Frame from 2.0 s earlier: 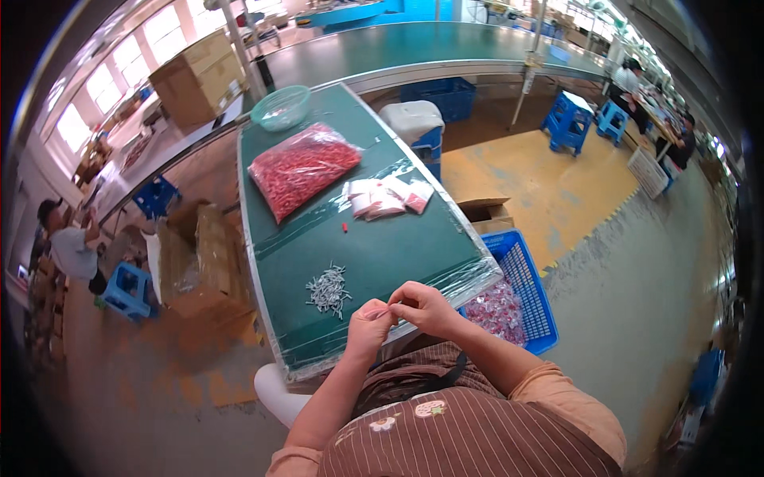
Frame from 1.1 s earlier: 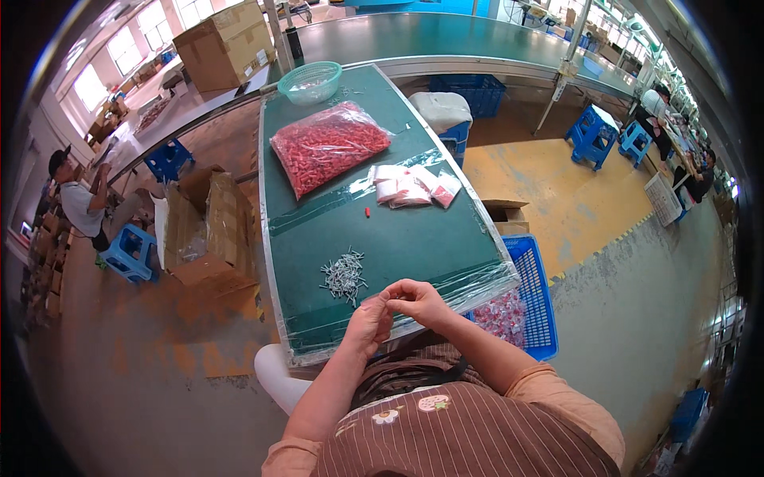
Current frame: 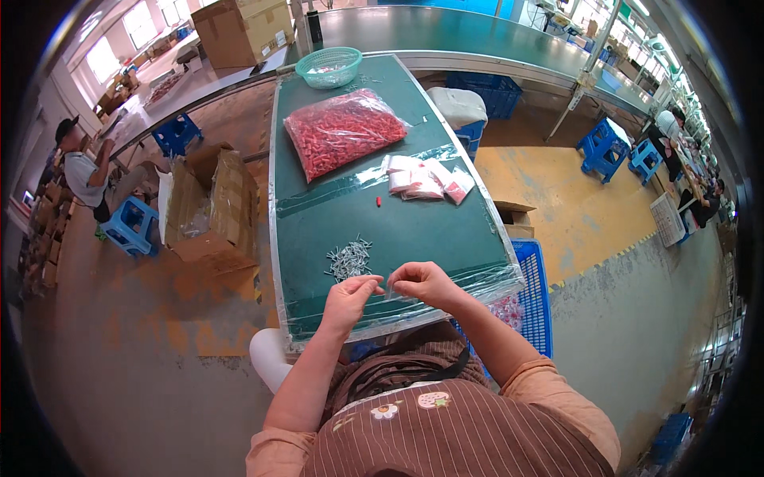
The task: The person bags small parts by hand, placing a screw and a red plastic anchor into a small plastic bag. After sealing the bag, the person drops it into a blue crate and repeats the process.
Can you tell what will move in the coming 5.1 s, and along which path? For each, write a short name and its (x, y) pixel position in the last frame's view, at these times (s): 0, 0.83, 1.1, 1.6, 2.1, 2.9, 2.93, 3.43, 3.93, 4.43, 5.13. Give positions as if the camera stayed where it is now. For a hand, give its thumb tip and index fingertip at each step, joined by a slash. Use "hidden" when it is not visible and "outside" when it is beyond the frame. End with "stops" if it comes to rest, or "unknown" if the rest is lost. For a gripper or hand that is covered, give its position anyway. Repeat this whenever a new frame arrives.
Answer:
small clear plastic bag: (389, 290) (378, 278) (377, 279) (382, 290) (375, 291) (352, 287) (352, 288) (352, 283) (363, 275) (362, 271) (333, 242)
left hand: (375, 282)/(382, 285) (384, 288)/(380, 291) (388, 293)/(384, 297) (379, 295)/(375, 301) (369, 293)/(368, 293) (345, 295)/(342, 297) (345, 294)/(342, 297) (346, 287)/(344, 287) (362, 276)/(362, 275) (349, 271)/(348, 271) (322, 245)/(321, 248)
right hand: (396, 287)/(394, 286) (392, 282)/(396, 277) (391, 289)/(391, 287) (391, 291)/(397, 291) (383, 302)/(386, 301) (375, 247)/(374, 245) (375, 247)/(374, 245) (379, 247)/(378, 243) (367, 277)/(368, 268) (391, 222)/(384, 217) (387, 189)/(388, 188)

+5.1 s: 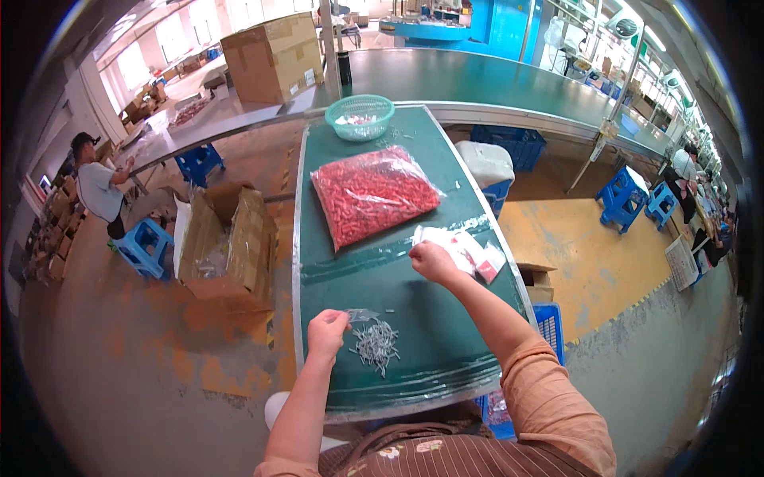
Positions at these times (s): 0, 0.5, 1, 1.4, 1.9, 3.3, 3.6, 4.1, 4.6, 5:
small clear plastic bag: (361, 315) (347, 316) (340, 320) (340, 317) (337, 313) (417, 345) (418, 348) (436, 355) (424, 366) (398, 345)
red plastic anchor: hidden hidden hidden hidden hidden (439, 337) (436, 344) (429, 357) (423, 370) (398, 349)
left hand: (348, 317)/(347, 319) (334, 321)/(332, 323) (328, 327)/(326, 324) (324, 325)/(322, 324) (323, 320)/(322, 318) (411, 344)/(407, 344) (416, 346)/(412, 344) (432, 353)/(430, 355) (419, 366)/(417, 365) (391, 346)/(391, 344)
right hand: (419, 260)/(419, 259) (405, 155)/(406, 154) (379, 190)/(380, 192) (379, 189)/(379, 191) (388, 193)/(391, 195) (437, 347)/(440, 337) (429, 355)/(434, 347) (443, 361)/(444, 356) (441, 359)/(440, 350) (415, 342)/(412, 327)

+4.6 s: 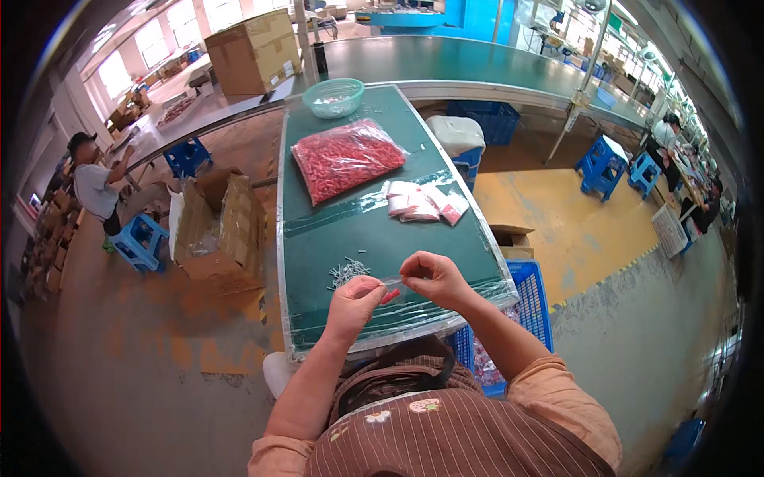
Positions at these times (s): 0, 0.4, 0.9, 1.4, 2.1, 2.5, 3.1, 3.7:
small clear plastic bag: (389, 290) (363, 271) (333, 254) (284, 252) (262, 274) (296, 292) hidden hidden
red plastic anchor: (389, 296) (364, 275) (323, 267) (283, 257) (289, 284) (293, 302) hidden hidden
bunch of small clear plastic bags: hidden hidden hidden hidden hidden hidden (271, 245) (262, 278)
left hand: (384, 289)/(383, 289) (357, 271)/(358, 270) (329, 256)/(332, 254) (277, 250)/(280, 250) (260, 272)/(264, 273) (271, 280)/(276, 283) (277, 224)/(289, 226) (268, 252)/(282, 254)
right hand: (404, 283)/(403, 274) (378, 267)/(375, 254) (341, 254)/(340, 246) (295, 250)/(297, 241) (270, 275)/(275, 263) (311, 291)/(314, 287) (464, 285)/(465, 279) (258, 261)/(262, 259)

